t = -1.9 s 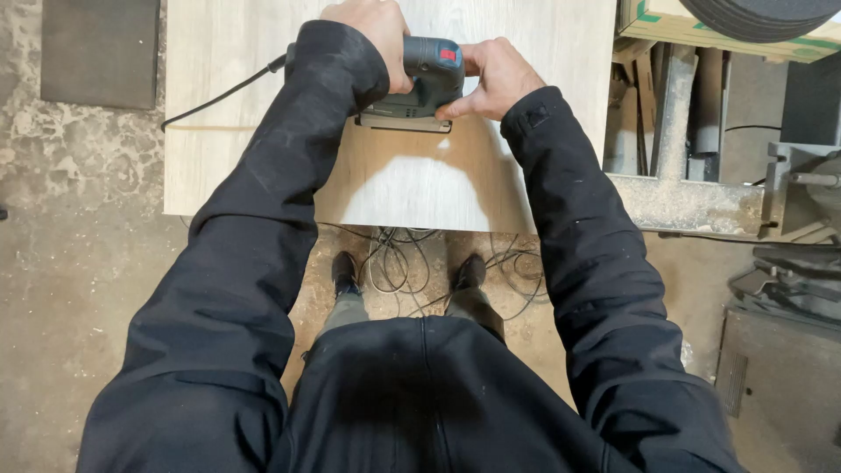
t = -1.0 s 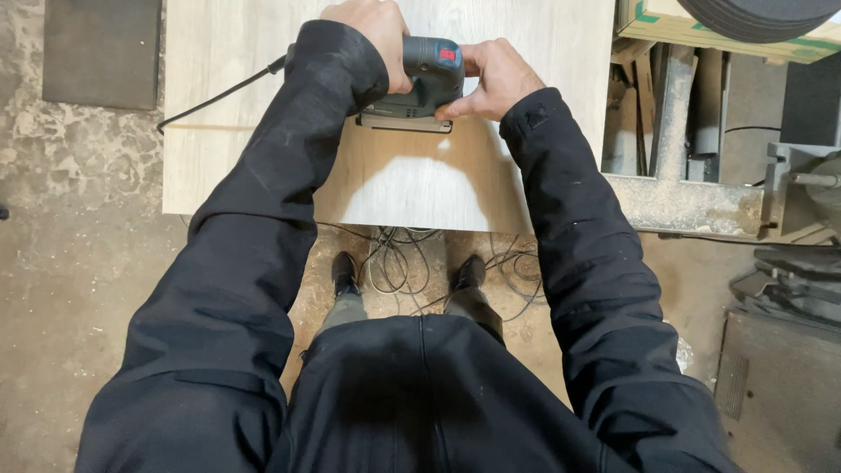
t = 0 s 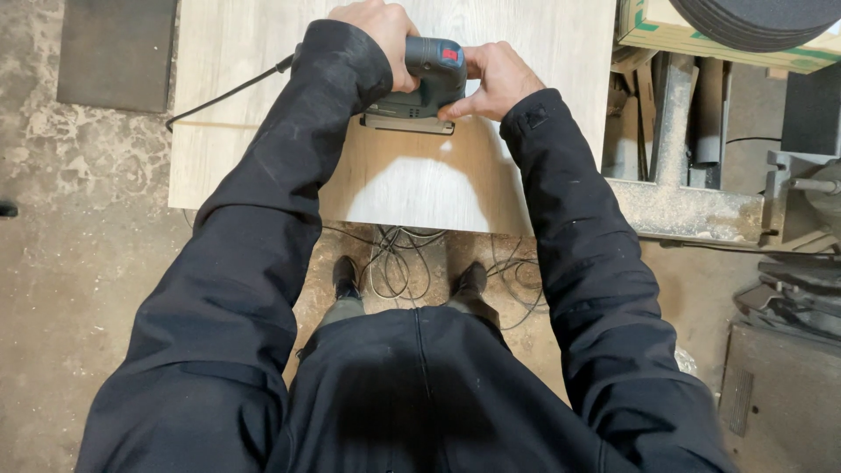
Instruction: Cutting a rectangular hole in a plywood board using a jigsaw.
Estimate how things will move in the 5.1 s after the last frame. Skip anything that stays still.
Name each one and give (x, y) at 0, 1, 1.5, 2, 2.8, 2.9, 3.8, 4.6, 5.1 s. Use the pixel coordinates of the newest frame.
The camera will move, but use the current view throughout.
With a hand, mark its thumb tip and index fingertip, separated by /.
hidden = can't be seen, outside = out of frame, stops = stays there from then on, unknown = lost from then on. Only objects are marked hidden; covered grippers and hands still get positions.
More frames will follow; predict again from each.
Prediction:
dark blue corded jigsaw: (419, 85) (421, 85) (419, 84) (419, 79) (395, 42) (383, 8) (318, 150) (477, 191) (457, 143)
left hand: (406, 84)/(410, 50) (408, 82)/(413, 51) (406, 83)/(414, 46) (423, 82)/(419, 36) (377, 45)/outside (352, 7)/outside (373, 254)/(328, 170) (353, 271)/(360, 259) (315, 209)/(317, 202)
right hand: (445, 120)/(443, 78) (447, 120)/(445, 81) (444, 121)/(440, 77) (512, 131)/(532, 103) (514, 267)/(525, 251) (506, 257)/(517, 241) (294, 185)/(310, 156) (503, 183)/(510, 195) (470, 131)/(476, 132)

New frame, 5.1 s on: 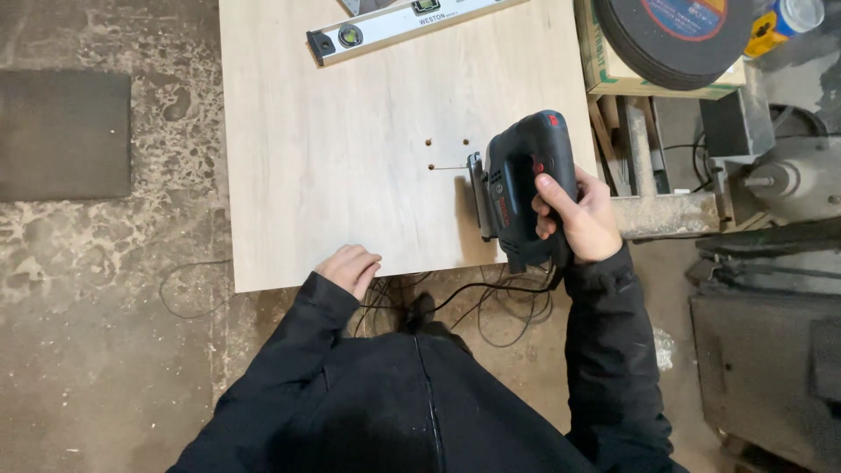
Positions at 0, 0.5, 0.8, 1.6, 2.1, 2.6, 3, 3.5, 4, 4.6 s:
dark blue corded jigsaw: (526, 191) (502, 190) (542, 181) (512, 175) (508, 166) (492, 178) (490, 169) (484, 161) (494, 175) (493, 176)
left hand: (375, 266)/(375, 258) (337, 241)/(339, 217) (339, 238)/(342, 217) (343, 228)/(345, 208) (338, 220)/(340, 209) (308, 166)/(314, 147) (308, 156)/(312, 146) (476, 135)/(513, 118) (481, 155)/(518, 145) (482, 156)/(520, 147)
right hand: (540, 181)/(539, 180) (520, 187)/(524, 189) (559, 181)/(566, 178) (528, 174)/(535, 175) (528, 169)/(535, 170) (499, 177)/(512, 193) (506, 147)/(510, 180) (489, 158)/(507, 181) (497, 171)/(506, 207) (494, 166)/(505, 205)

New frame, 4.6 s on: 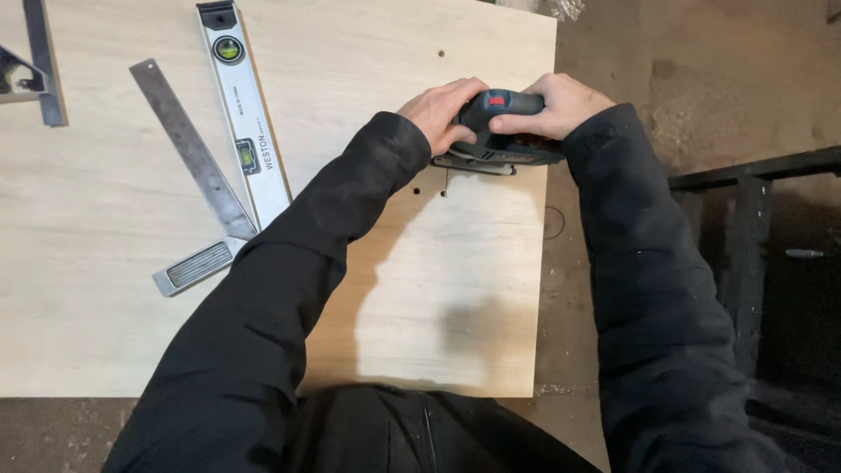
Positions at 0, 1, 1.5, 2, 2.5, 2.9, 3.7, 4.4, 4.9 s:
left hand: (475, 136)/(489, 94) (478, 140)/(489, 97) (336, 120)/(335, 101) (219, 297)/(210, 288) (195, 314)/(192, 311) (102, 361)/(41, 376) (102, 358)/(45, 367) (87, 372)/(23, 401) (86, 375)/(22, 406)

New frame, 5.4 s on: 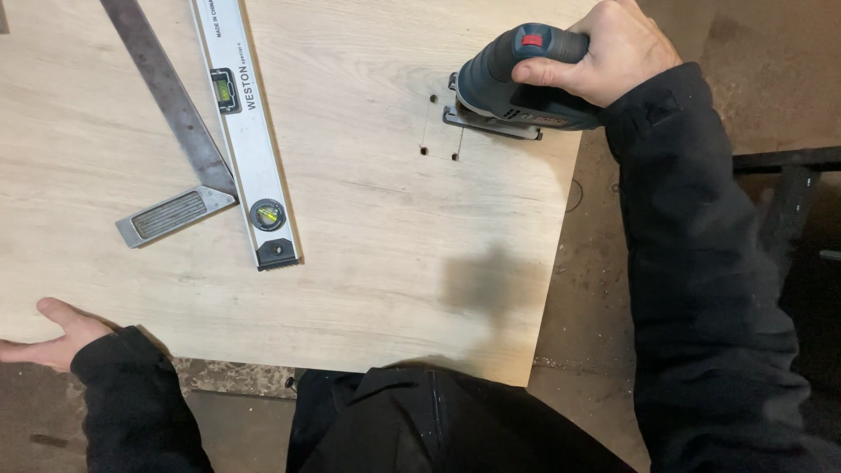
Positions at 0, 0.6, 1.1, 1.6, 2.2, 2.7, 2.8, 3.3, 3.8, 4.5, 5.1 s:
right hand: (526, 79)/(575, 65) (525, 81)/(575, 65) (523, 81)/(578, 72) (522, 82)/(572, 68) (519, 79)/(568, 68) (517, 78)/(565, 67) (516, 78)/(562, 66) (517, 78)/(561, 65) stops

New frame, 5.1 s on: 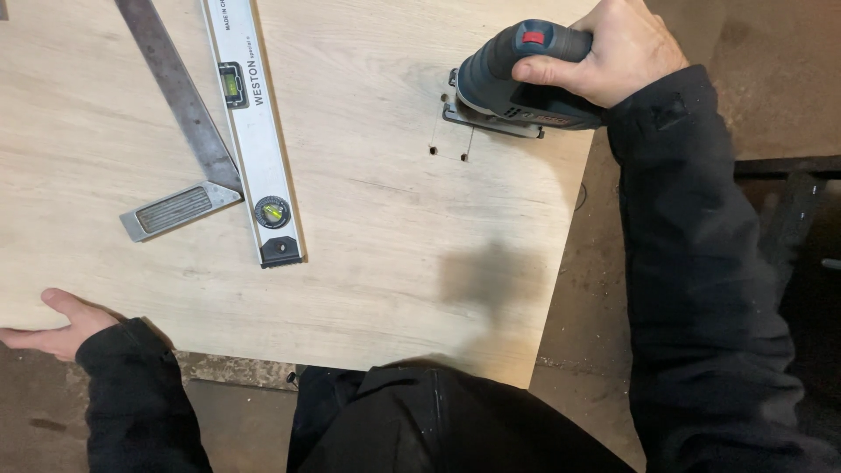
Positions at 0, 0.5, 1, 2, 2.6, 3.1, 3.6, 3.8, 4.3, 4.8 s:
right hand: (526, 75)/(573, 62) (524, 76)/(572, 64) (522, 76)/(573, 60) (520, 75)/(570, 62) (518, 75)/(566, 61) (515, 76)/(563, 60) (515, 74)/(560, 57) (514, 75)/(564, 59) (508, 73)/(556, 58) (510, 92)/(536, 49)

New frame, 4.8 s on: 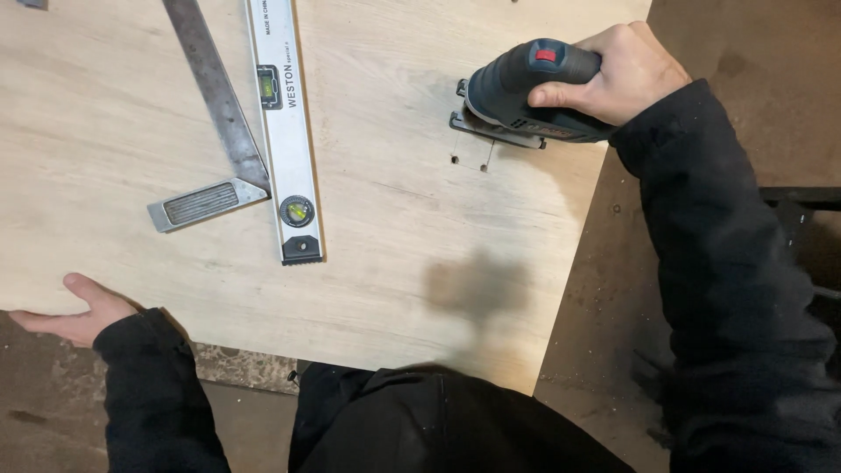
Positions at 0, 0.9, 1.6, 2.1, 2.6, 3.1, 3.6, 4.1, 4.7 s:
dark blue corded jigsaw: (534, 95) (563, 87) (620, 210) (563, 241) (556, 203) (547, 197) (543, 187) (540, 179) (545, 184)
left hand: (80, 290)/(8, 312) (85, 290)/(11, 311) (86, 279)/(13, 302) (115, 277)/(16, 289) (120, 279)/(40, 278) (118, 279)/(44, 278) (117, 282)/(48, 278) (117, 282)/(46, 279) (111, 275)/(46, 275)
right hand: (534, 106)/(560, 68) (582, 99)/(606, 47) (643, 190)/(656, 193) (577, 231)/(593, 208) (577, 211)/(596, 177) (566, 204)/(582, 171) (557, 193)/(571, 161) (548, 186)/(567, 164) (551, 166)/(571, 171)

